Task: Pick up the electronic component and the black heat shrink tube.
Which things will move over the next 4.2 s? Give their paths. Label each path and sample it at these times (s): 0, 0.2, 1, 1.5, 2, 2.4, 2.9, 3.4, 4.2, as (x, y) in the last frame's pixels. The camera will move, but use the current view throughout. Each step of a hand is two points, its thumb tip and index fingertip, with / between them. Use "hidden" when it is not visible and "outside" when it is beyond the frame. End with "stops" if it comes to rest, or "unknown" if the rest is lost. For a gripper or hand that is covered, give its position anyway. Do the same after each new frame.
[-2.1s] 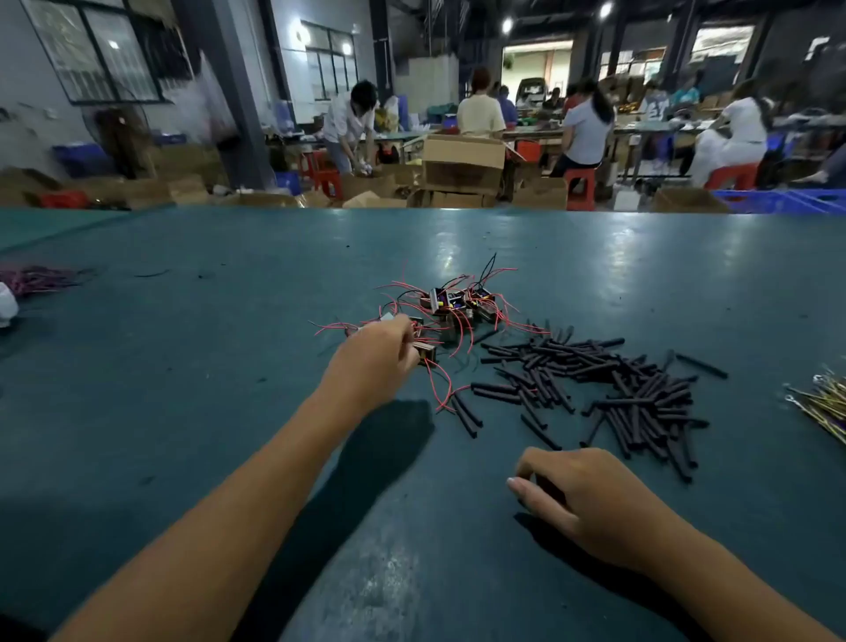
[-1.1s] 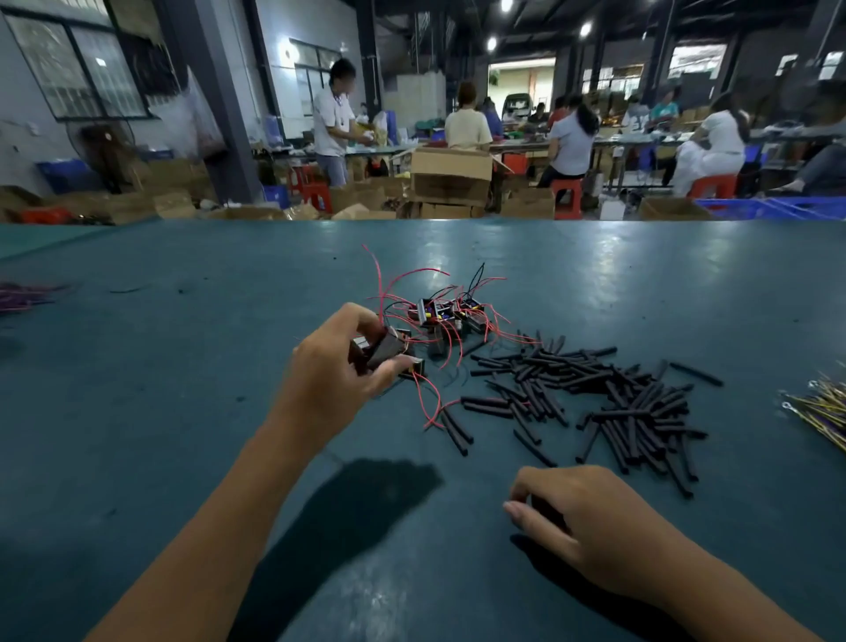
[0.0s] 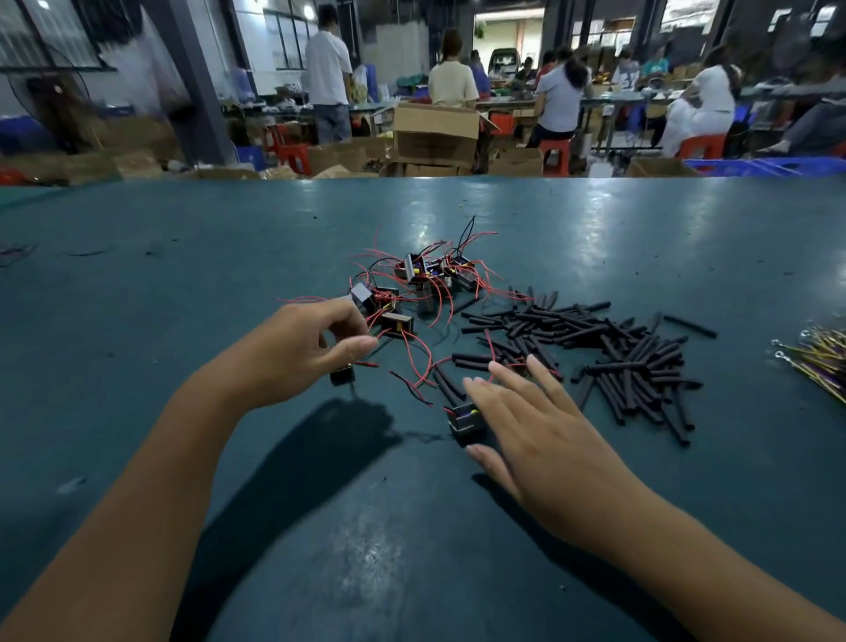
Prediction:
black electronic component with red and black wires: (465, 422) (471, 429) (560, 455) (563, 456) (551, 476) (539, 478) (553, 477) (543, 474) (541, 473)
black electronic component with red and black wires: (342, 373) (326, 361) (378, 476) (376, 477) (404, 468) (423, 468) (436, 472) hidden hidden
left hand: (373, 334)/(369, 343) (365, 379)/(373, 380) (453, 405)/(455, 422) (457, 404)/(461, 412) (475, 393)/(492, 397) (507, 409)/(516, 411) (516, 426)/(515, 433) (522, 429)/(518, 438) (526, 430)/(521, 442)
right hand: (471, 444)/(472, 385) (485, 450)/(489, 403) (501, 442)/(511, 426) (509, 445)/(524, 446) (514, 415)/(533, 434) (508, 425)/(526, 447) (532, 414)/(514, 403) (531, 418)/(546, 437) (530, 425)/(544, 445)

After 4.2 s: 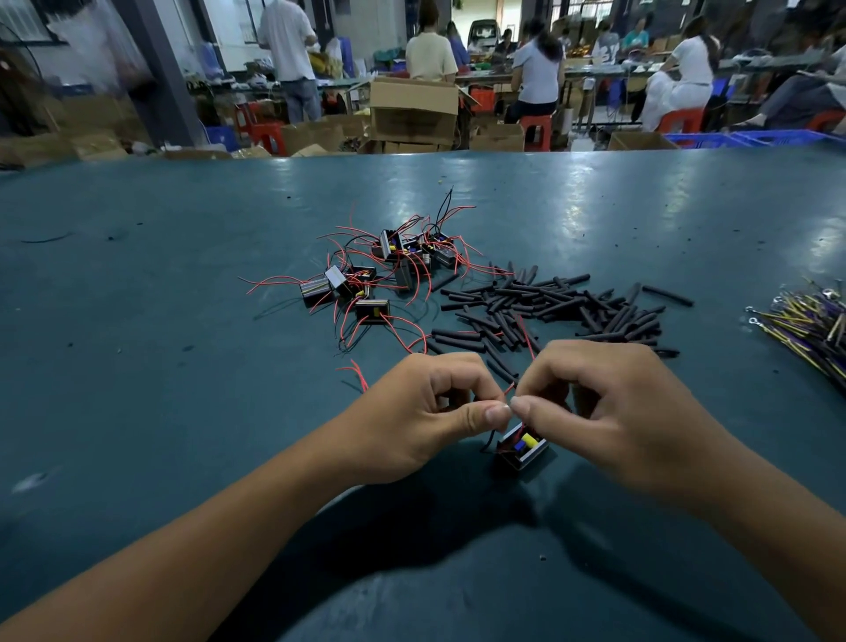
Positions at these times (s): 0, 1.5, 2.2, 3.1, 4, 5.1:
right hand: (509, 400)/(523, 419) (509, 403)/(528, 428) (531, 370)/(557, 420) (534, 406)/(530, 419) (509, 408)/(530, 441) (526, 417)/(532, 422)

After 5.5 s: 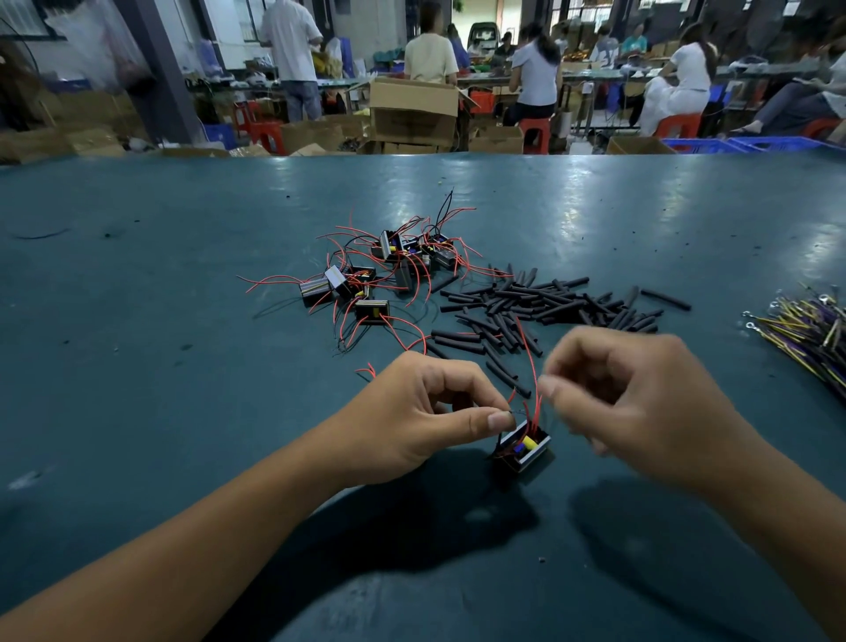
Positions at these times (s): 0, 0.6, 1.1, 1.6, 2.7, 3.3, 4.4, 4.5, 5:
right hand: (534, 389)/(554, 405) (513, 417)/(529, 442) (525, 420)/(527, 426) (509, 421)/(521, 436) (536, 404)/(532, 447) (521, 420)/(535, 444) (515, 411)/(527, 433) (519, 409)/(530, 433) (524, 421)/(527, 422)

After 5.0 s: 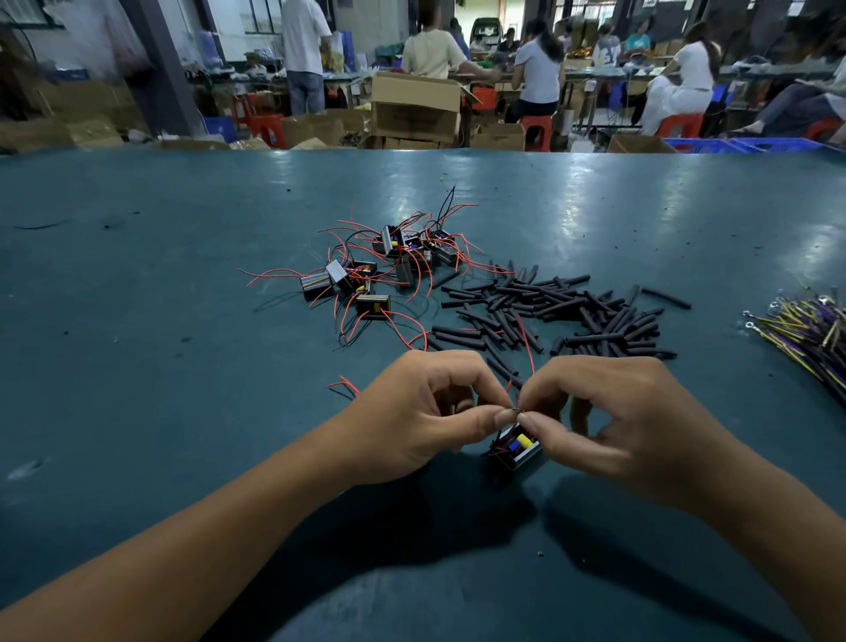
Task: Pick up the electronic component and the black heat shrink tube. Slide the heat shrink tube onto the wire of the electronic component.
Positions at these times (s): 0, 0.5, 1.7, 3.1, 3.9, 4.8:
black electronic component with red and black wires: (517, 447) (517, 447) (520, 427) (513, 434) stops
black heat shrink tube: hidden hidden (514, 381) (557, 354) (540, 371) (543, 354)
left hand: (508, 414)/(504, 419) (508, 408)/(504, 414) (476, 353)/(469, 366) (482, 369)/(486, 388) (484, 372)/(467, 387) (494, 382)/(476, 394)
right hand: (523, 415)/(526, 417) (527, 386)/(534, 400) (504, 367)/(532, 369) (554, 350)/(541, 359) (548, 366)/(531, 364) (538, 345)/(537, 349)

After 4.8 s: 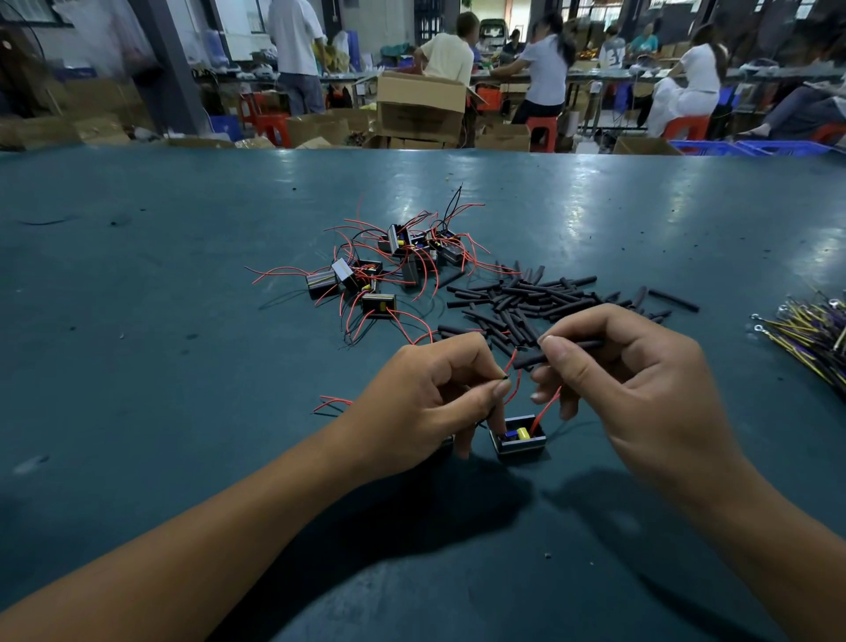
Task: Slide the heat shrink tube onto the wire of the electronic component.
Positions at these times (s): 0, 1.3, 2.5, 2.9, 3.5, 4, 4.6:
black heat shrink tube: (555, 353) (547, 351) (530, 362) (529, 356) (510, 386) (518, 397) (519, 401)
left hand: (503, 381)/(486, 393) (502, 400)/(507, 367) (493, 422)/(496, 376) (502, 408)/(494, 399) (514, 402)/(501, 390) (520, 409)/(512, 404) (515, 417)/(507, 410)
right hand: (549, 344)/(548, 349) (532, 366)/(511, 370) (515, 380)/(503, 387) (520, 375)/(493, 381) (489, 423)/(509, 447) (536, 375)/(529, 374) (540, 367)/(540, 375)

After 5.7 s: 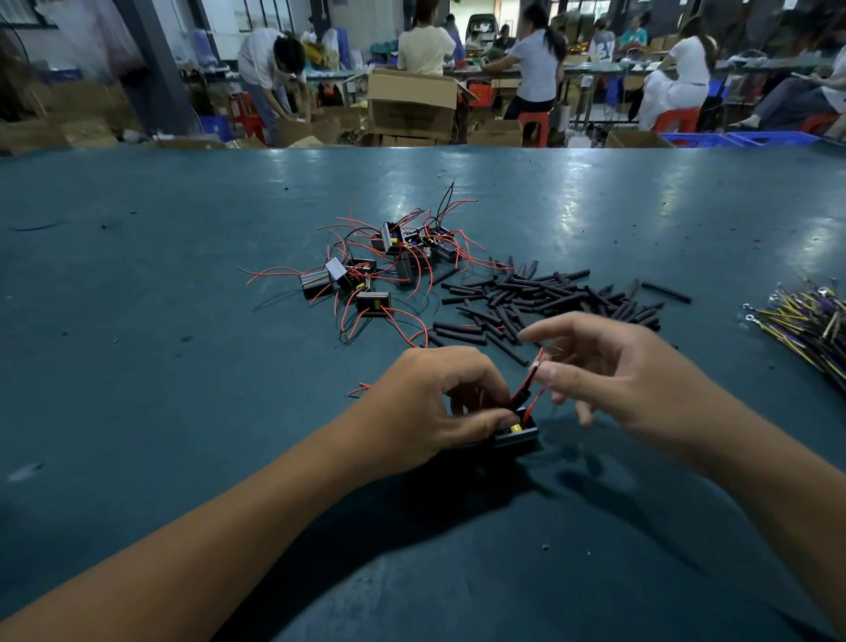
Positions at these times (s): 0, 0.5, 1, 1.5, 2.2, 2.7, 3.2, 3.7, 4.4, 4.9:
black electronic component with red and black wires: (514, 430) (510, 426) (505, 426) (501, 431) stops
black heat shrink tube: (517, 400) (512, 402) (507, 403) (499, 414) (496, 408) (501, 414) (495, 414) (496, 412) (497, 411) (502, 419)
left hand: (508, 412)/(495, 405) (521, 383)/(522, 377) (516, 380)/(513, 388) (519, 379)/(518, 381) (510, 378)/(513, 387) (513, 382)/(512, 392) (512, 380)/(508, 391) (510, 383)/(509, 392) (507, 376)/(507, 386) (515, 385)/(512, 394)
right hand: (539, 374)/(521, 348) (518, 359)/(520, 354) (535, 339)/(538, 350) (541, 348)/(540, 359) (553, 368)/(528, 356) (543, 364)/(548, 370) (539, 350)/(541, 376) (553, 373)/(538, 371) (565, 325)/(560, 368) (533, 352)/(542, 383)

